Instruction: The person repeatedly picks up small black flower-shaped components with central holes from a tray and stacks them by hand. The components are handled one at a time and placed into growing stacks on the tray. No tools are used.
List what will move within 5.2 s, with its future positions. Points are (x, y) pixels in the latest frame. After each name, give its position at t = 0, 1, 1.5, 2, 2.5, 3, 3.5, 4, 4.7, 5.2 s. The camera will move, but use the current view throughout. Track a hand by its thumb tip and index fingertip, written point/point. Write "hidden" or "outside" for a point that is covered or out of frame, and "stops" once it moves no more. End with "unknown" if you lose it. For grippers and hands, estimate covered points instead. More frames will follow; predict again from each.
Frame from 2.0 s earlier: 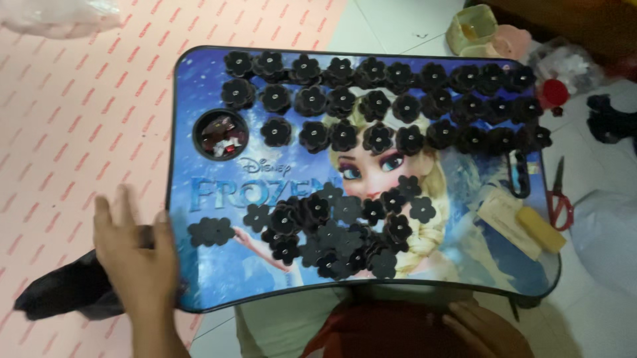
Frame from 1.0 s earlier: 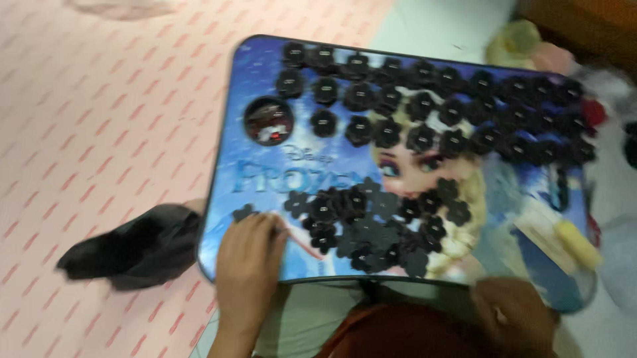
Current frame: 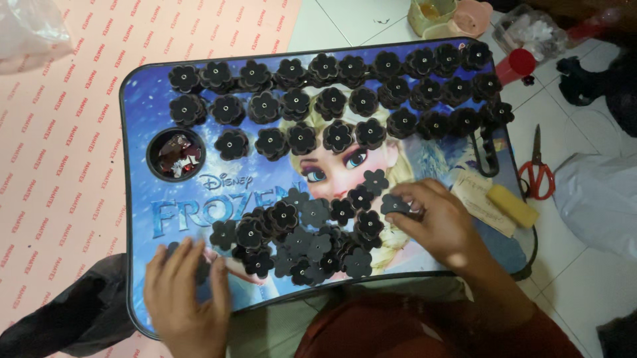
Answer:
stack of black flower pieces: (397, 206) (397, 186) (388, 191) hidden hidden hidden hidden hidden hidden hidden
small bunch of black flower pieces: hidden hidden hidden hidden hidden hidden hidden (396, 200) (414, 193) (441, 165)
left hand: (218, 256)/(196, 241) (365, 275)/(339, 221) (358, 269)/(334, 215) (380, 274)/(345, 203) (426, 273)/(368, 177) (408, 280)/(351, 185) (402, 286)/(339, 180) (224, 300)/(255, 242) outside/(386, 311) outside/(393, 303)
right hand: (392, 219)/(396, 196) (382, 229)/(378, 202) (391, 248)/(372, 218) (420, 243)/(413, 204) (410, 273)/(412, 219) (411, 283)/(414, 220) (407, 290)/(406, 226) (421, 232)/(406, 161) (463, 202)/(446, 154) (474, 153)/(473, 135)

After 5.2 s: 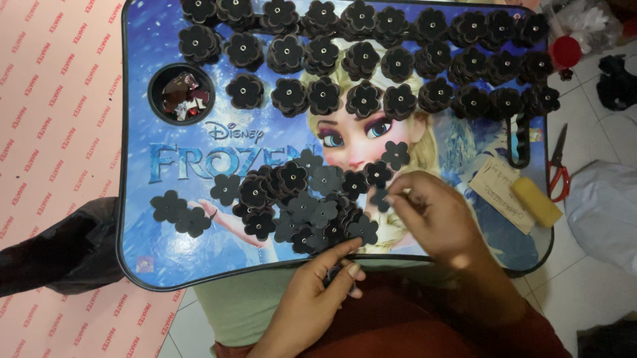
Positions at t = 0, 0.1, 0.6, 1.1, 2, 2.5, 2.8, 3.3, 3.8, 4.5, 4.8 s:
stack of black flower pieces: (334, 274) (335, 273) (341, 283) (334, 299) (301, 290) (300, 293) (302, 292) stops
small bunch of black flower pieces: (382, 199) (393, 188) (368, 200) (369, 173) (401, 165) (409, 162) (411, 155) (367, 178) (364, 170) (360, 181) (364, 182)
left hand: (354, 272)/(359, 245) (353, 274)/(359, 247) (325, 254)/(360, 244) (333, 277)/(354, 266) (286, 275)/(311, 265) (283, 281)/(305, 266) (285, 282)/(306, 270) (286, 278)/(309, 267) (289, 279)/(314, 269) stops
right hand: (393, 197)/(395, 190) (402, 190)/(404, 179) (388, 201)/(386, 187) (385, 177)/(387, 163) (398, 174)/(406, 155) (392, 173)/(395, 147) (415, 163)/(423, 140) (378, 200)/(380, 192) (373, 195)/(372, 164) (368, 200)/(354, 164) (364, 204)/(355, 166)

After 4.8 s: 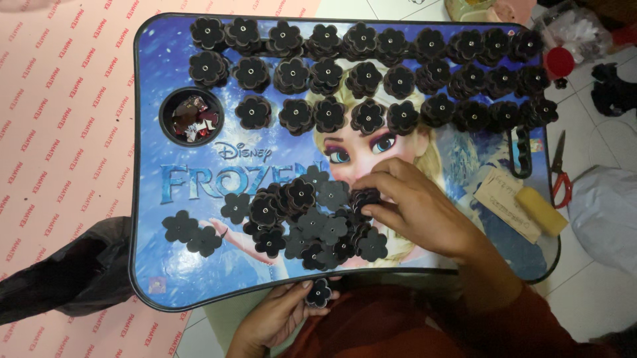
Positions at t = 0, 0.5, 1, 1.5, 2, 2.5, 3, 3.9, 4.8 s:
stack of black flower pieces: (318, 292) (316, 300) (333, 305) (347, 275) (365, 275) (368, 283) (376, 270) (211, 168) (199, 106)
small bunch of black flower pieces: (365, 198) (383, 204) (396, 216) (406, 251) hidden hidden hidden hidden hidden
left hand: (306, 279)/(327, 271) (309, 294)/(329, 277) (349, 306)/(360, 291) (331, 268)/(349, 233) (338, 272)/(338, 214) (392, 303)/(334, 210) (381, 290)/(364, 241) (200, 170)/(185, 155) (195, 95)/(179, 86)
right hand: (366, 214)/(358, 186) (379, 219)/(380, 190) (389, 223)/(389, 202) (407, 269)/(408, 244) (380, 303)/(382, 277) (382, 298)/(371, 255) (379, 283)/(387, 253) (382, 242)/(385, 210) (379, 243)/(383, 208)

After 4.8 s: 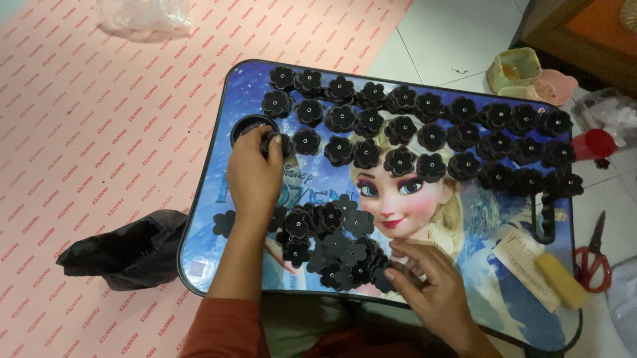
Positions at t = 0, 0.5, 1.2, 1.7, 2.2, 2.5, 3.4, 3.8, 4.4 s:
stack of black flower pieces: (385, 277) (387, 280) (413, 274) (421, 274) (421, 271) (415, 271) (401, 296) (374, 323) (341, 313)
left hand: (277, 138)/(267, 130) (278, 173)/(262, 150) (354, 281)/(347, 255) (385, 281)/(379, 247) (388, 282)/(386, 263) (393, 287)/(389, 279) (379, 292)/(397, 273) (370, 312)/(383, 298) (354, 310)/(359, 293)
right hand: (389, 272)/(396, 244) (392, 274)/(396, 245) (402, 282)/(408, 250) (434, 281)/(436, 260) (429, 281)/(432, 255) (416, 285)/(416, 252) (414, 303)/(418, 285) (392, 308)/(383, 291) (393, 278)/(388, 262)

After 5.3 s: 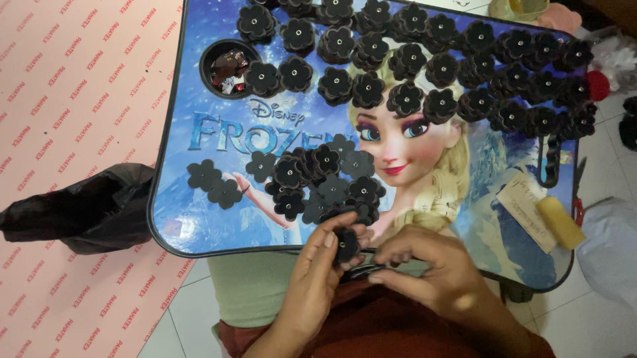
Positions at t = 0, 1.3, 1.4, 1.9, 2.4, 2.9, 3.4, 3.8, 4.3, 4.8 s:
stack of black flower pieces: (343, 245) (308, 246) (310, 246) (363, 256) (353, 255) (363, 263) (359, 262) (356, 256) (360, 261) (361, 260)
left hand: (330, 235)/(352, 217) (304, 235)/(315, 220) (306, 237)/(317, 220) (334, 240)/(361, 229) (338, 245)/(355, 221) (343, 255)/(369, 223) (337, 251)/(357, 217) (358, 281)/(360, 219) (365, 279)/(354, 212) (357, 274)/(319, 204)
right hand: (377, 278)/(383, 258) (375, 239)/(383, 232) (379, 241)/(386, 233) (381, 267)/(388, 260) (394, 268)/(389, 247) (378, 273)/(378, 244) (383, 285)/(389, 269) (375, 274)/(380, 258) (382, 280)/(387, 265) (377, 275)/(379, 255)

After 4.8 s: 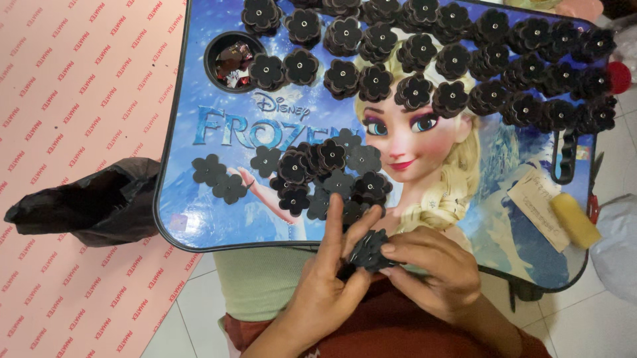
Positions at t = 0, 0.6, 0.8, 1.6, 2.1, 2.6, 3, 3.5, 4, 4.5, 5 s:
stack of black flower pieces: (370, 251) (369, 250) (366, 247) (369, 254) (389, 232) (438, 234) (477, 203) (505, 163) stops
black flower piece: hidden hidden hidden hidden hidden hidden hidden hidden (334, 236) (341, 254) (344, 216)
left hand: (365, 265)/(329, 193) (367, 265)/(323, 193) (374, 265)/(360, 200) (372, 247)/(371, 207) (396, 230)/(396, 190) (442, 232)/(450, 208) (397, 240)/(385, 185) (306, 248)/(306, 226) (314, 249)/(311, 224) (321, 252)/(309, 222) (300, 248)/(297, 239)
right hand: (386, 267)/(389, 246) (385, 267)/(391, 255) (386, 261)/(392, 236) (371, 292)/(394, 222) (410, 265)/(431, 213) (437, 260)/(446, 222) (475, 218)/(482, 187) (510, 167)/(527, 146) (379, 235)/(382, 211) (357, 259)/(354, 246) (357, 234)/(345, 219)

